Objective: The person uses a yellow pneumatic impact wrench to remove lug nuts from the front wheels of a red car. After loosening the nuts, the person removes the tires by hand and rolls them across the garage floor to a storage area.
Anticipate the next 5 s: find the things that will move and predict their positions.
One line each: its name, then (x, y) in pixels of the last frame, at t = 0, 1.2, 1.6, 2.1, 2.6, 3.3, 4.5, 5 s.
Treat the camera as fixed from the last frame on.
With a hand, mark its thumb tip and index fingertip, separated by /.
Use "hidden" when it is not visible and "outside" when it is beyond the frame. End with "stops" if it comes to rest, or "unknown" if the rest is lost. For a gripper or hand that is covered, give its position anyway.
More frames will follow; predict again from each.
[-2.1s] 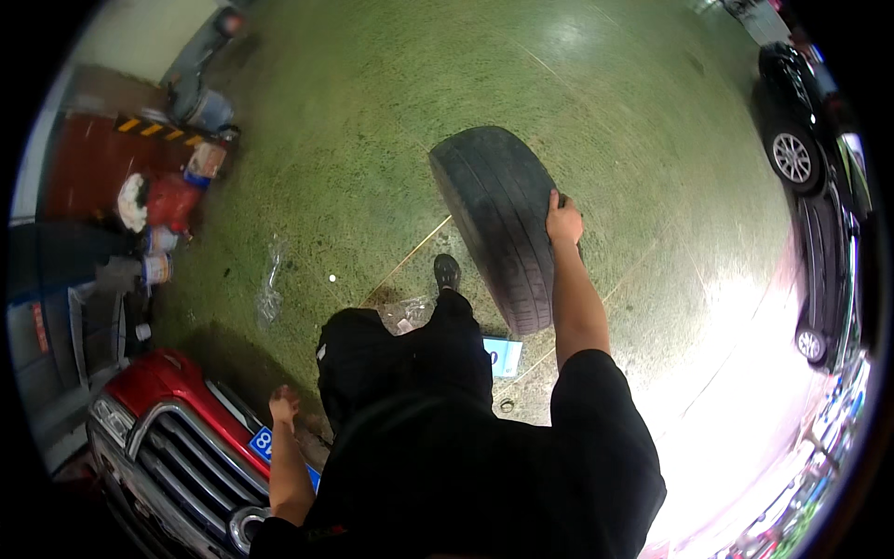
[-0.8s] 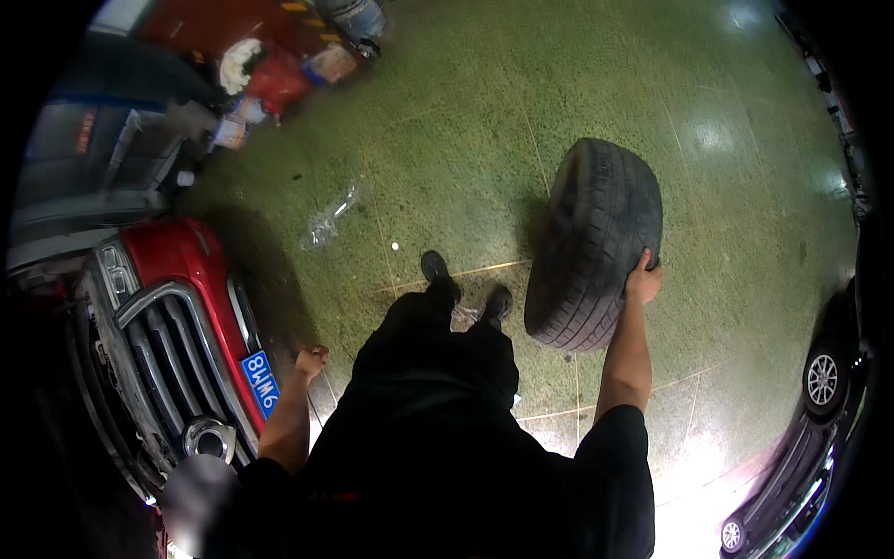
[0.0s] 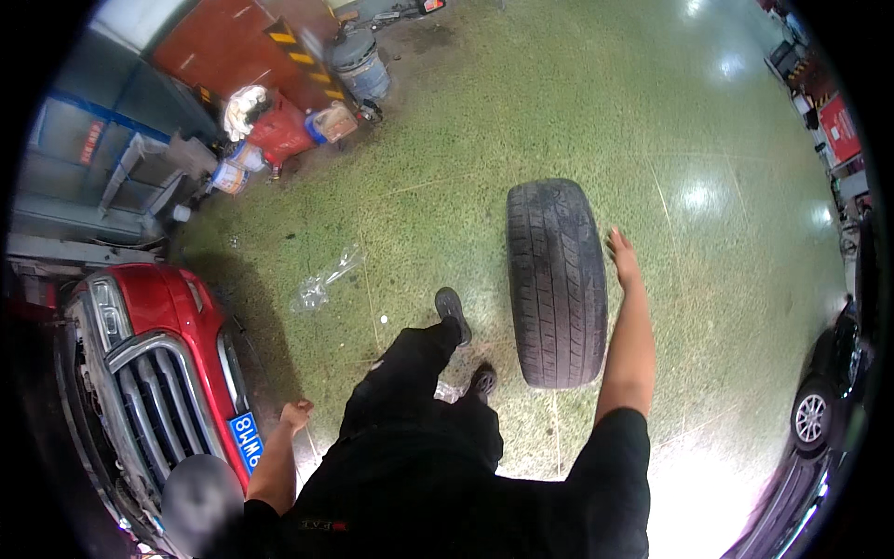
black tire on alloy wheel: (556, 279) (498, 97) (456, 52) (414, 19) outside outside outside outside
left hand: (315, 402)/(314, 406) (305, 175)/(306, 181) (300, 201)/(302, 207) (250, 97)/(252, 99) (260, 100)/(263, 104) (265, 62)/(266, 68) (272, 63)/(274, 69) (275, 73)/(277, 78)
right hand: (616, 233)/(619, 231) (552, 74)/(558, 91) (482, 19)/(499, 31) outside/(452, 1) outside outside outside outside

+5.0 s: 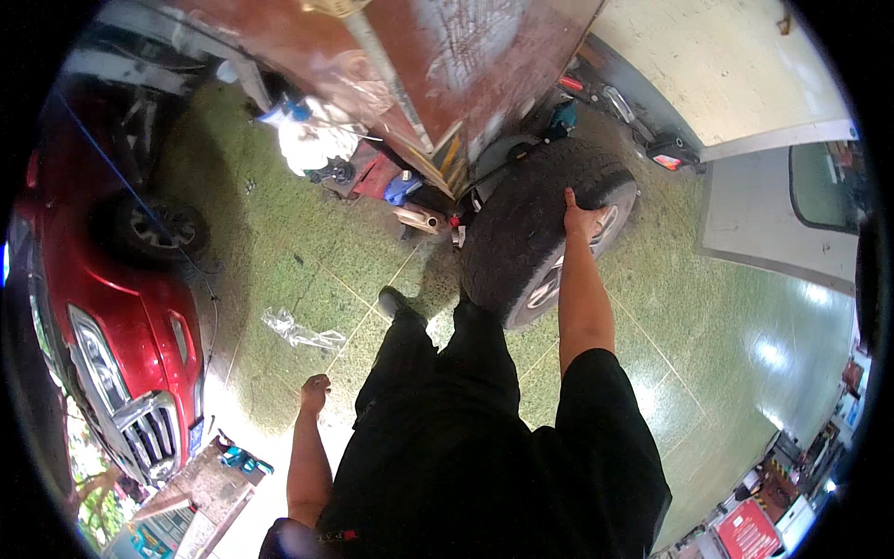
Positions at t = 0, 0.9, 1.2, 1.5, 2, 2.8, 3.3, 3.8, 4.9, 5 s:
black tire on alloy wheel: (545, 231) (527, 227) (513, 240) stops
blue air hose: (137, 198) (137, 198) (137, 198) (137, 198) (137, 198) (137, 198) (52, 230) (68, 239) (84, 202) (84, 202)
small chrome lug nut: hidden hidden hidden hidden hidden hidden hidden (123, 108) (86, 159) (83, 163)
left hand: (325, 378)/(326, 376) (328, 404)/(330, 400) (305, 386)/(310, 383) (301, 412)/(308, 409) (284, 422)/(291, 423) (101, 196)/(106, 193) (51, 205)/(45, 215) (41, 260)/(39, 270) (100, 217)/(106, 223) (94, 221)/(101, 228)
right hand: (564, 189)/(611, 211) (492, 217)/(509, 205) (110, 428)/(87, 412) unknown

